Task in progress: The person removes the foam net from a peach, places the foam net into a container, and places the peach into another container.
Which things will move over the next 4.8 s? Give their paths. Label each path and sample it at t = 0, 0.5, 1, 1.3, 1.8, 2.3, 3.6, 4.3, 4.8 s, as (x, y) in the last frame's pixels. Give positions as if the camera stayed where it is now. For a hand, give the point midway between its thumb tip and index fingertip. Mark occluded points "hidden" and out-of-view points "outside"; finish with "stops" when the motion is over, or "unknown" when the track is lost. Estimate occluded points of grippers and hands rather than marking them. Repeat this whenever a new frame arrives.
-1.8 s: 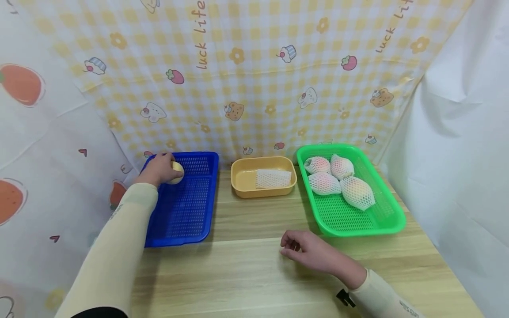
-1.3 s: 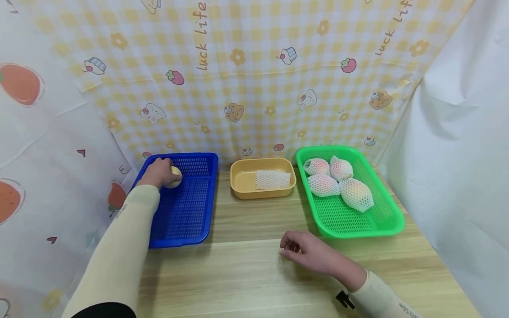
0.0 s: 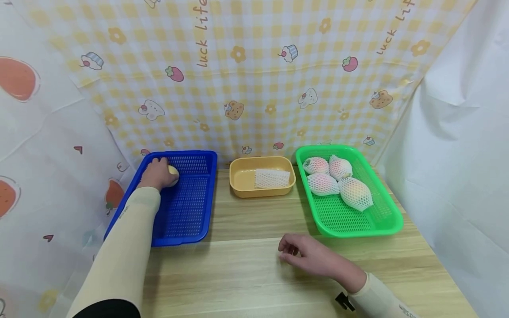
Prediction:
left hand: (166, 169) (167, 166) (174, 163) (192, 165) (222, 187) (258, 231) (261, 245) stops
right hand: (278, 257) (278, 257) (276, 258) (277, 257) (278, 257) (278, 256) (278, 256) (300, 225) (327, 199)

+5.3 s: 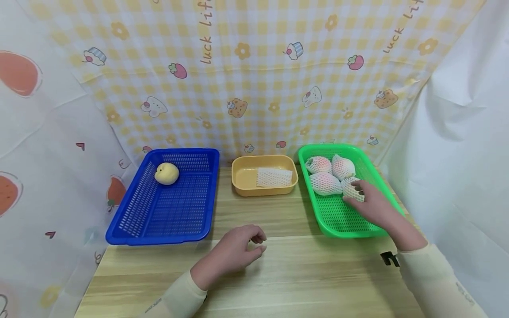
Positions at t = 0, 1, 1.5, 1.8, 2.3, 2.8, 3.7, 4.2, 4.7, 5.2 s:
yellow peach with red blush: (358, 192) (359, 193) (358, 193) (357, 192) (355, 190) (354, 189) (360, 186) (358, 183) (341, 179) (309, 191)
white foam net: (357, 192) (359, 194) (358, 194) (357, 193) (354, 191) (353, 190) (359, 187) (357, 183) (340, 179) (308, 190)
right hand: (347, 190) (356, 182) (353, 186) (351, 188) (349, 190) (349, 189) (360, 188) (360, 186) (339, 179) (307, 192)

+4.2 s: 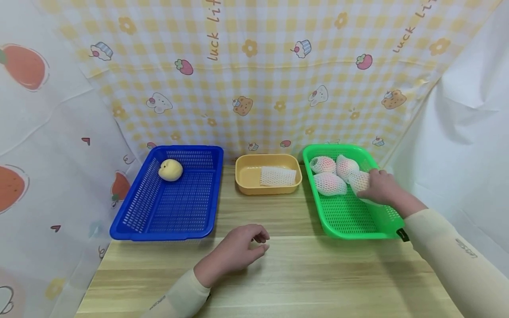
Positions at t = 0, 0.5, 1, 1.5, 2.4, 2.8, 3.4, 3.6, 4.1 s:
yellow peach with red blush: (363, 185) (346, 180) (315, 191) (294, 208) (273, 224) (271, 229) (271, 233) stops
white foam net: (363, 185) (346, 180) (314, 191) (293, 208) (273, 224) (270, 229) (271, 233) stops
right hand: (365, 187) (344, 180) (312, 192) (290, 211) (272, 226) (267, 231) (266, 234) (266, 233) (273, 232)

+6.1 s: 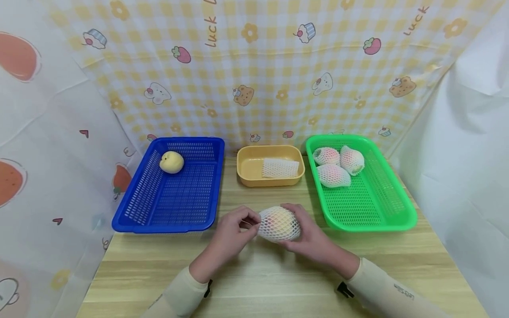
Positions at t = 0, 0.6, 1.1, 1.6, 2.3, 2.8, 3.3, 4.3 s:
yellow peach with red blush: (278, 224) (279, 226) (278, 227) (276, 227) (271, 226) (269, 226) (265, 224) (263, 220)
right hand: (277, 226) (275, 228) (275, 229) (272, 230) (270, 230) (268, 230) (269, 229) (277, 230)

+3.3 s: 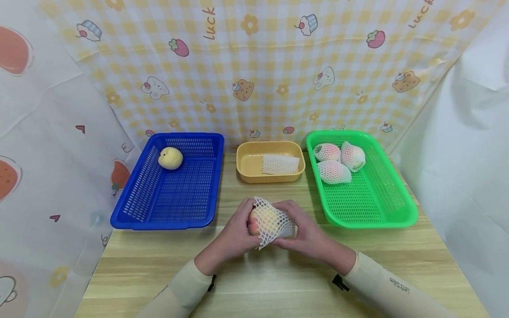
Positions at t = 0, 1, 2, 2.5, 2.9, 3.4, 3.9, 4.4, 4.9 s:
white foam net: (273, 223) (275, 221) (277, 221) (279, 217) (287, 200) (289, 194) (292, 178) (284, 171) (274, 158)
right hand: (269, 227) (277, 227) (282, 231) (287, 223) (296, 204) (297, 195) (299, 181) (291, 171) (281, 156)

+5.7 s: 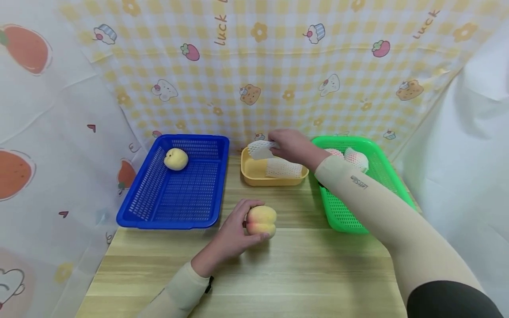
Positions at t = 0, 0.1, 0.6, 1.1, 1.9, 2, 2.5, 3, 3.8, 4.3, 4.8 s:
white foam net: (261, 149) (259, 149) (252, 148) (249, 159) (258, 167) (258, 167) (257, 167) (266, 167) stops
right hand: (268, 147) (266, 147) (259, 144) (260, 157) (263, 171) (262, 172) (263, 174) (264, 170) (272, 181) (280, 190) (282, 198)

